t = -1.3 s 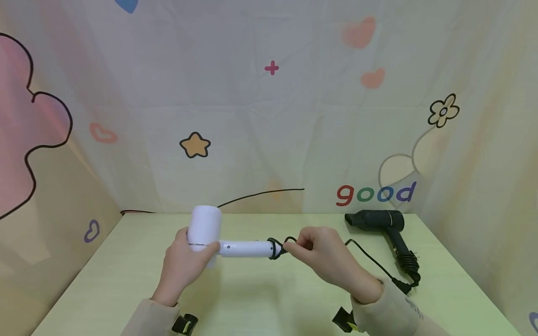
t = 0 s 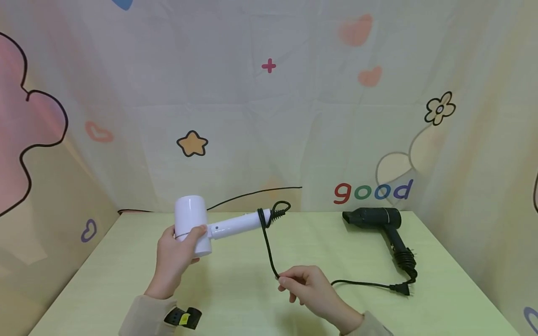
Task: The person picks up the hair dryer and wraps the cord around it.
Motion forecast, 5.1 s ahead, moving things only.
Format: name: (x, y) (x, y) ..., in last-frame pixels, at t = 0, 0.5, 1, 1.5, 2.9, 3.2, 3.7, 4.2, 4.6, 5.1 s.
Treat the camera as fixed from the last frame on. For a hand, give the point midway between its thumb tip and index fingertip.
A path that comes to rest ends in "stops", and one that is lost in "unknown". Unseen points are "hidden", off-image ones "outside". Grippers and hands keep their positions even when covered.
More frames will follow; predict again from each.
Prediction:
white hair dryer with black cord: (214, 231) (217, 233) (223, 241) (227, 255) (237, 262) (235, 256) (230, 247) (224, 241) (218, 237) (216, 235)
left hand: (202, 221) (206, 224) (212, 228) (219, 236) (229, 239) (226, 236) (218, 230) (212, 226) (205, 224) (204, 223)
right hand: (280, 273) (283, 264) (287, 254) (294, 247) (297, 236) (295, 240) (292, 246) (295, 254) (290, 270) (288, 287)

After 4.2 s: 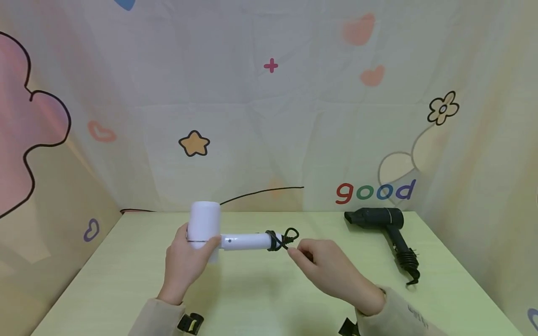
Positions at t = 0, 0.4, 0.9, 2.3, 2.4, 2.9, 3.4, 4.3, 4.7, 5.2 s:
white hair dryer with black cord: (226, 241) (220, 237) (218, 235) (227, 240) (227, 240) (230, 249) (233, 260) (238, 266) (238, 256) (234, 245)
left hand: (214, 226) (207, 224) (206, 223) (217, 226) (216, 226) (221, 231) (226, 237) (232, 243) (230, 236) (223, 229)
right hand: (297, 254) (292, 270) (291, 287) (285, 268) (288, 267) (300, 254) (302, 242) (300, 227) (297, 231) (294, 243)

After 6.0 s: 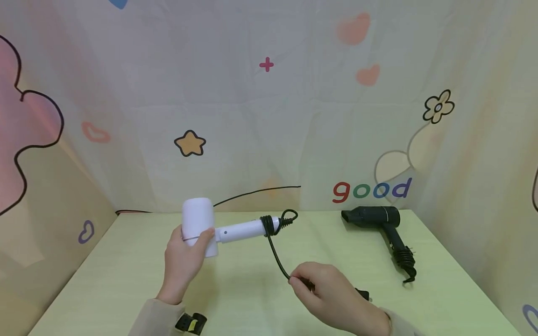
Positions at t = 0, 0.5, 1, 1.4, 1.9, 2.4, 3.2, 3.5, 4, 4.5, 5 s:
white hair dryer with black cord: (221, 233) (223, 233) (224, 235) (229, 240) (231, 246) (234, 253) (239, 258) (238, 257) (237, 255) (234, 249) (232, 245)
left hand: (208, 222) (210, 223) (212, 225) (217, 226) (221, 229) (223, 232) (228, 233) (228, 234) (228, 233) (223, 229) (221, 226)
right hand: (291, 276) (289, 277) (287, 271) (286, 264) (296, 250) (296, 237) (295, 227) (292, 227) (290, 235) (288, 243) (288, 253)

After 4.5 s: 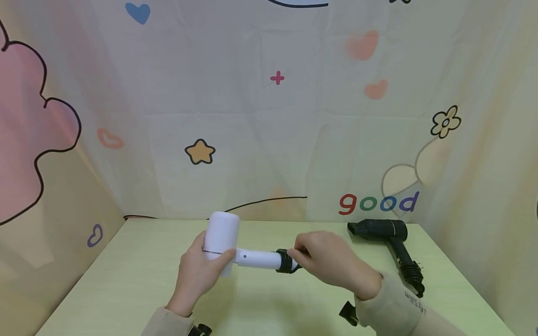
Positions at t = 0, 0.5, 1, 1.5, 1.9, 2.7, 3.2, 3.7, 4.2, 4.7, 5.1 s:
white hair dryer with black cord: (241, 257) (240, 253) (239, 249) (235, 245) (235, 245) (239, 250) (241, 261) (250, 280) (257, 288) (259, 277) (266, 275)
left hand: (231, 236) (228, 234) (227, 231) (223, 229) (222, 229) (229, 235) (233, 242) (245, 254) (252, 259) (252, 249) (259, 245)
right hand: (295, 252) (295, 262) (293, 276) (288, 285) (280, 287) (280, 278) (285, 270) (295, 279) (291, 280) (288, 290) (295, 286)

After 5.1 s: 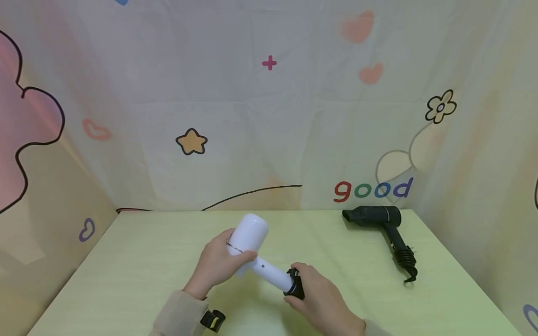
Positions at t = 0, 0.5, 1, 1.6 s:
white hair dryer with black cord: (261, 265) (280, 254) (317, 234) (322, 231)
left hand: (254, 236) (263, 225) (265, 252) (264, 261)
right hand: (291, 275) (305, 271) (327, 250) (325, 244)

